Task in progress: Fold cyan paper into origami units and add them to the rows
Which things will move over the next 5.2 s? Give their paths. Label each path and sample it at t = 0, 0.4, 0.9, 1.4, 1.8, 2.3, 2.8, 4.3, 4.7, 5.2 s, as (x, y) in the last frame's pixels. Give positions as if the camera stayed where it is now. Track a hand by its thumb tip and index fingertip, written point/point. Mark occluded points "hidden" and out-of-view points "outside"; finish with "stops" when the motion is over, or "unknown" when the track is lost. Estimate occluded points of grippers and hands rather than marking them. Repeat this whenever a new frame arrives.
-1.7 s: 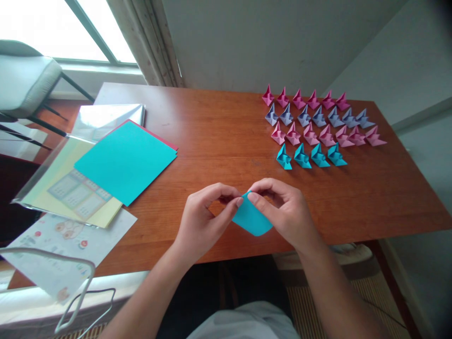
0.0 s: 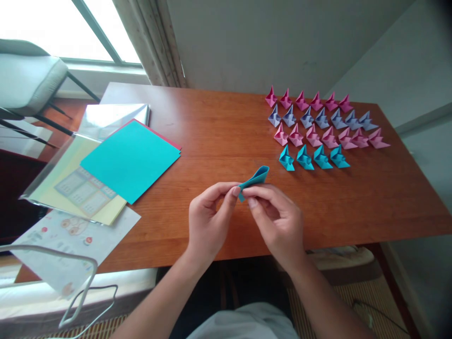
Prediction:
folded cyan paper: (253, 182) (249, 204) (251, 208) (250, 209) (250, 208) (250, 208) (249, 207) (249, 195) (246, 204) (246, 202)
left hand: (243, 190)/(244, 188) (241, 192)/(241, 196) (245, 198)/(242, 200) (244, 198)/(243, 200) (244, 197)/(243, 199) (243, 197)/(243, 199) (245, 197)/(245, 199) (239, 205)/(245, 204) (237, 193)/(235, 194) (240, 193)/(237, 195)
right hand: (251, 201)/(243, 198) (251, 196)/(254, 185) (251, 196)/(252, 198) (249, 196)/(251, 198) (249, 196)/(251, 198) (249, 197)/(251, 198) (249, 196)/(251, 198) (272, 185)/(257, 162) (256, 194)/(250, 185) (251, 190)/(250, 191)

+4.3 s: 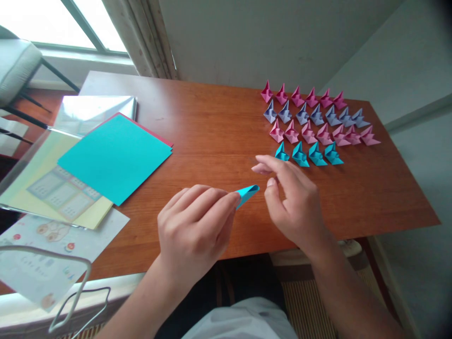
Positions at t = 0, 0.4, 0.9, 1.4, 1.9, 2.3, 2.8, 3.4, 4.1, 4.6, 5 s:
folded cyan paper: (245, 195) (242, 204) (241, 202) (242, 203) (243, 203) (242, 203) (241, 202) (239, 207) (233, 200) (228, 199) (226, 197)
left hand: (234, 205)/(241, 204) (233, 192)/(230, 193) (235, 192)/(232, 194) (234, 192)/(233, 193) (235, 192)/(233, 193) (236, 192)/(233, 192) (233, 193)/(231, 194) (229, 192)/(226, 194) (219, 189)/(218, 190) (216, 188)/(214, 188) (216, 187)/(214, 187)
right hand: (268, 184)/(253, 160) (252, 193)/(246, 184) (247, 189)/(246, 190) (248, 188)/(247, 187) (250, 189)/(249, 186) (249, 188)/(249, 185) (251, 187)/(247, 188) (255, 181)/(252, 190) (243, 181)/(239, 193) (242, 184)/(239, 196) (241, 190)/(241, 201)

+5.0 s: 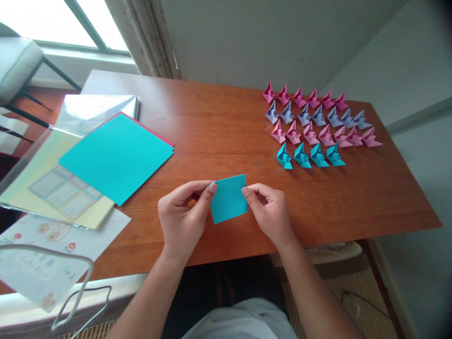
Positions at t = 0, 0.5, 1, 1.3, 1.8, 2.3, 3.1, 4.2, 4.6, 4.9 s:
folded cyan paper: (229, 198) (233, 198) (233, 199) (228, 197) (227, 195) (232, 197) (235, 199) (230, 209) (241, 212) (241, 213)
left hand: (218, 188)/(217, 188) (220, 188)/(220, 189) (221, 189)/(219, 190) (216, 185)/(214, 187) (214, 184)/(211, 185) (219, 187)/(217, 188) (225, 189)/(225, 196) (223, 188)/(222, 194) (228, 192)/(230, 189) (227, 193)/(230, 192)
right hand: (243, 191)/(243, 202) (246, 192)/(252, 208) (243, 196)/(259, 212) (240, 200)/(250, 212) (244, 199)/(253, 215) (256, 181)/(244, 190) (249, 187)/(245, 194) (250, 193)/(251, 202) (258, 189)/(259, 200) (257, 190)/(258, 200)

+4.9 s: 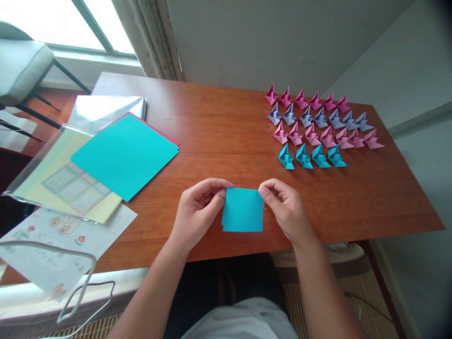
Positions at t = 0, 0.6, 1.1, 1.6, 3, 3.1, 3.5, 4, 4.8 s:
folded cyan paper: (243, 210) (235, 213) (231, 209) (241, 197) (239, 199) stops
left hand: (230, 190)/(233, 189) (227, 189)/(223, 196) (228, 190)/(225, 199) (227, 197)/(228, 191) (221, 201)/(234, 185) stops
right hand: (259, 188)/(260, 198) (251, 201)/(250, 185) (247, 209)/(237, 201) (252, 185)/(252, 189) (259, 199)/(249, 194) (257, 204)/(247, 199) (254, 211)/(245, 206) (253, 214)/(244, 209) (254, 215)/(242, 211)

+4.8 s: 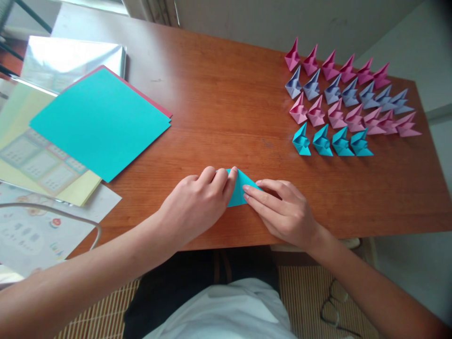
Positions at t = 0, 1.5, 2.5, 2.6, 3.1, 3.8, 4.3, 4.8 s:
folded cyan paper: (238, 187) (241, 186) (243, 186) (242, 186) (243, 186) (245, 189) stops
left hand: (221, 188)/(235, 170) (226, 200)/(240, 184) (234, 197)/(241, 187) (234, 197)/(242, 186) (235, 200)/(243, 187) (240, 210)/(243, 186) stops
right hand: (257, 205)/(244, 200) (256, 204)/(241, 202) (256, 203)/(244, 200) (256, 203)/(244, 200) (258, 204)/(247, 201) (241, 167)/(250, 168) (250, 176)/(261, 178) (251, 178)/(260, 178)

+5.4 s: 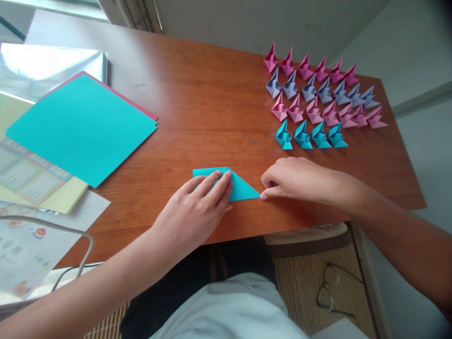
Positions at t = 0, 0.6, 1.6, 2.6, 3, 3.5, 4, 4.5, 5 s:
folded cyan paper: (235, 186) (234, 186) (234, 186) (230, 184) (228, 187) (224, 189) stops
left hand: (230, 203)/(233, 187) (226, 201)/(233, 186) (227, 190)/(229, 193) (210, 188)/(219, 172) stops
right hand: (268, 195)/(279, 198) (245, 193)/(249, 188) (251, 190)/(258, 162) (247, 170)/(245, 158) (250, 180)/(238, 177) (243, 199)/(230, 197) (244, 200)/(230, 198) (247, 196)/(233, 190) (243, 199)/(234, 197)

